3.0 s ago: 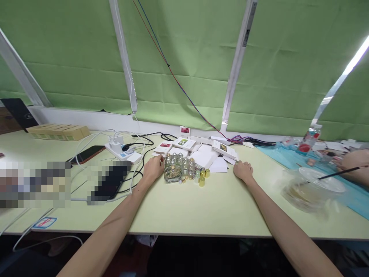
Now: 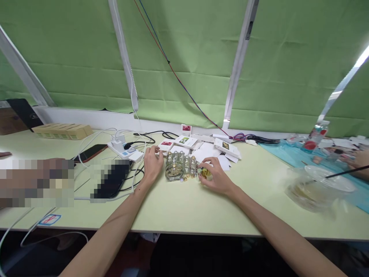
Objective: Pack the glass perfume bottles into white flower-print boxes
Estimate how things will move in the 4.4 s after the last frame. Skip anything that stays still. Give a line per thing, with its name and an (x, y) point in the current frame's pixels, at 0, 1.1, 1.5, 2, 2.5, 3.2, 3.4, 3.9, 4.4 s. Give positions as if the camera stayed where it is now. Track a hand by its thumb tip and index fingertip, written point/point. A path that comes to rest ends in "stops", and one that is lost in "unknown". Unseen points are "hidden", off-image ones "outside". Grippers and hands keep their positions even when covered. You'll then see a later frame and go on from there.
left hand: (160, 151)/(160, 150) (167, 155)/(165, 155) (165, 155)/(164, 155) (163, 147)/(165, 150) (171, 153)/(172, 159) (178, 175)/(171, 168) (177, 176)/(170, 170) (170, 180)/(161, 176) (180, 178)/(175, 174)

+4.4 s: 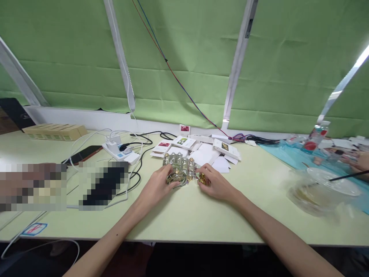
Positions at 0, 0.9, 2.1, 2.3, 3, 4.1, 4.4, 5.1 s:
glass perfume bottle: (176, 178) (183, 183) (190, 183) (191, 183) (191, 183) (194, 185) (200, 182) (204, 180)
left hand: (178, 182)/(172, 177) (184, 187)/(177, 181) (191, 188)/(188, 179) (192, 187)/(188, 180) (192, 188)/(188, 180) (194, 191)/(191, 183) (201, 187)/(198, 180) (186, 168)/(185, 170)
right hand: (201, 183)/(195, 175) (201, 183)/(194, 175) (202, 180)/(196, 175) (202, 177)/(197, 174) (203, 179)/(197, 173) (203, 170)/(201, 174) (208, 164)/(205, 170) (209, 163)/(207, 170)

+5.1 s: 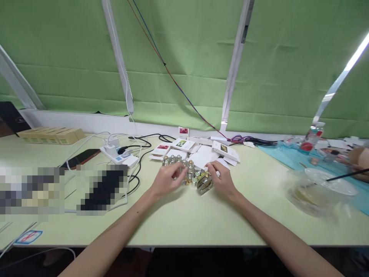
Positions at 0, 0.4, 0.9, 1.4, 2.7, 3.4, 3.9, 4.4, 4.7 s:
glass perfume bottle: (204, 182) (203, 183) (204, 182) (203, 182) (189, 181) (187, 185) stops
left hand: (186, 171)/(185, 172) (188, 187)/(187, 187) (186, 183)/(188, 186) (186, 182)/(185, 189) (194, 185)/(191, 173) (157, 164)/(157, 163) (157, 164)/(155, 163) (157, 164)/(156, 163) (155, 162)/(154, 158)
right hand: (209, 165)/(207, 172) (208, 165)/(206, 173) (209, 164)/(205, 173) (209, 165)/(205, 173) (202, 174)/(200, 178) (245, 163)/(243, 163) (242, 165)/(241, 165) (242, 165)/(241, 164) (245, 163)/(248, 157)

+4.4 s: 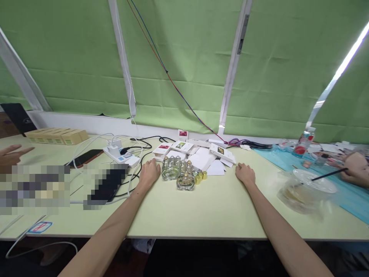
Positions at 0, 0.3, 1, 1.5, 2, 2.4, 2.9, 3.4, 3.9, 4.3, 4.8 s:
white flower-print box: (222, 152) (222, 152) (220, 151) (221, 151) (207, 147) (199, 151) (199, 150) (203, 153) (210, 150) (214, 148) (214, 149)
left hand: (158, 165)/(157, 163) (156, 163)/(155, 159) (166, 156)/(167, 156) (167, 156)/(169, 156) (206, 154)/(203, 147) (204, 161)/(197, 152) (204, 164)/(198, 154) (201, 164)/(199, 152) (214, 172)/(213, 160) (211, 177)/(212, 175) (204, 179)/(206, 178)
right hand: (238, 166)/(238, 166) (241, 164)/(244, 159) (226, 160)/(223, 147) (228, 155)/(225, 146) (207, 157)/(212, 143) (201, 164)/(204, 148) (202, 166)/(205, 147) (201, 165)/(209, 146) (210, 158)/(218, 148) (214, 155)/(221, 148) (214, 155)/(220, 148)

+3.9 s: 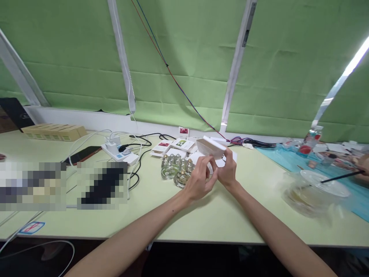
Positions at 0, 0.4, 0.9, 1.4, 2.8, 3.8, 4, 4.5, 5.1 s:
white flower-print box: (212, 148) (216, 147) (216, 147) (215, 148) (209, 152) (192, 157) (192, 156) (197, 159) (207, 151)
left hand: (215, 172)/(215, 160) (212, 177)/(213, 175) (204, 178)/(207, 178) (195, 185)/(200, 181) (202, 177)/(199, 184) unknown
right hand: (212, 156)/(220, 146) (216, 153)/(223, 146) (215, 154)/(223, 146) (214, 154)/(222, 147) (207, 161)/(216, 147) (198, 172)/(196, 156) (202, 167)/(205, 150) (209, 157)/(208, 150) (218, 150)/(217, 150)

